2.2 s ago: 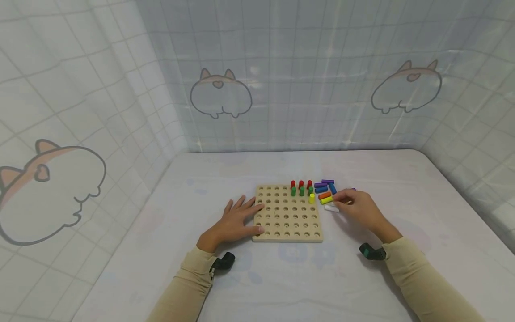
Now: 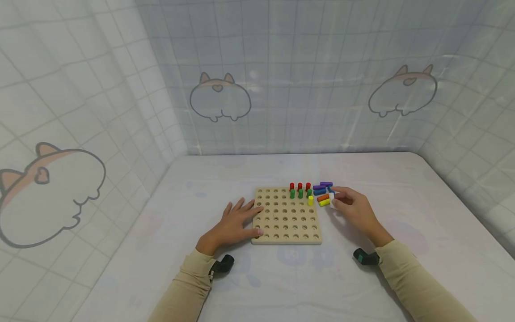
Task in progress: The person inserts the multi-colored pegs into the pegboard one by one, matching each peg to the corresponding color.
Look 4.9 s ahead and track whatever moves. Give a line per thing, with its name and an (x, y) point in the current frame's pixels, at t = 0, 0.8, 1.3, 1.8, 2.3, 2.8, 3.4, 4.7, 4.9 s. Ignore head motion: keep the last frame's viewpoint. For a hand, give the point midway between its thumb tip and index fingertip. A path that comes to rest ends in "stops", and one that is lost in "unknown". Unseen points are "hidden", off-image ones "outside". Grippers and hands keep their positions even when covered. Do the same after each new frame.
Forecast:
white peg: (332, 199) (330, 199) (325, 198) (319, 200) (316, 203) stops
right hand: (326, 196) (324, 196) (319, 195) (313, 198) (309, 200) (307, 203) (305, 206) (332, 197) (334, 199)

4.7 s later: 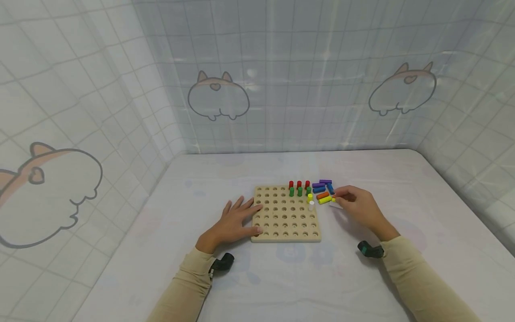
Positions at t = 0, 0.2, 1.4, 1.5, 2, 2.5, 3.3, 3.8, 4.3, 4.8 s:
white peg: (336, 205) (336, 205) (335, 206) (334, 206) (331, 200) (324, 193) (318, 184) (312, 187) (310, 190) (306, 196)
right hand: (330, 197) (333, 199) (329, 210) (328, 210) (324, 200) (317, 190) (312, 179) (308, 184) (302, 187) (299, 193)

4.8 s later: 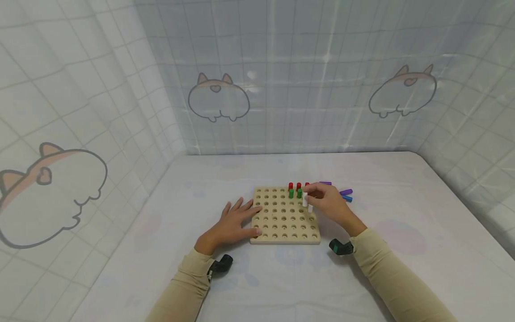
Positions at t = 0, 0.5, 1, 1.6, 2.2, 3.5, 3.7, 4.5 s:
right hand: (298, 196) (293, 202) (293, 207) (301, 202) (327, 193) (331, 206) stops

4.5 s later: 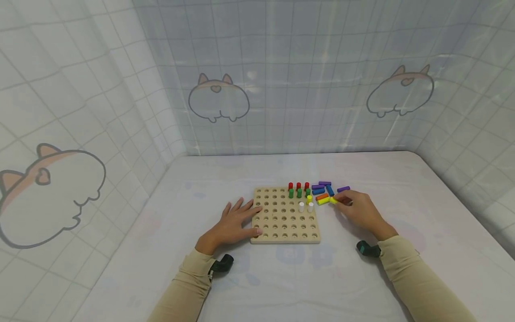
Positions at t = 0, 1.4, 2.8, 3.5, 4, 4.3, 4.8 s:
yellow peg: (334, 201) (317, 191) (301, 194) (301, 197) (301, 199) stops
right hand: (330, 203) (311, 189) (294, 192) (295, 196) stops

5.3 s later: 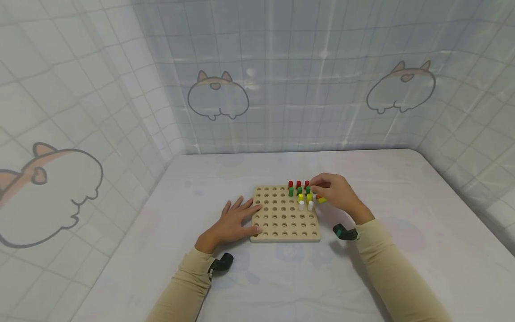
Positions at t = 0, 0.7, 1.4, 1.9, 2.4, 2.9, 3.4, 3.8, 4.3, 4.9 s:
yellow peg: (323, 199) (323, 199) (323, 199) (322, 201) (320, 202) (320, 196) (313, 189) (309, 185) (307, 182) (300, 185)
right hand: (304, 188) (320, 190) (318, 199) (317, 202) (313, 202) (313, 195) (306, 186) (302, 181) (299, 178) (293, 181)

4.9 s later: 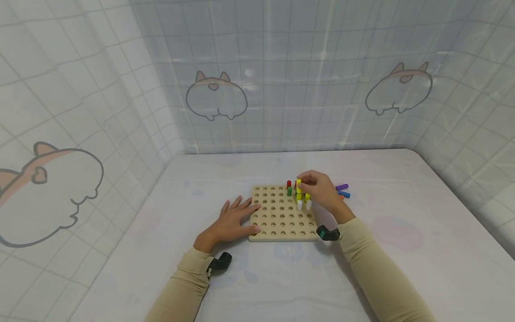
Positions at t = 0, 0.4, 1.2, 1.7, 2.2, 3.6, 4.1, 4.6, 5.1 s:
yellow peg: (299, 186) (294, 187) (291, 195) stops
right hand: (292, 182) (287, 185) (283, 194) (282, 195) (281, 196) (328, 188) (332, 192) (329, 198) (327, 201)

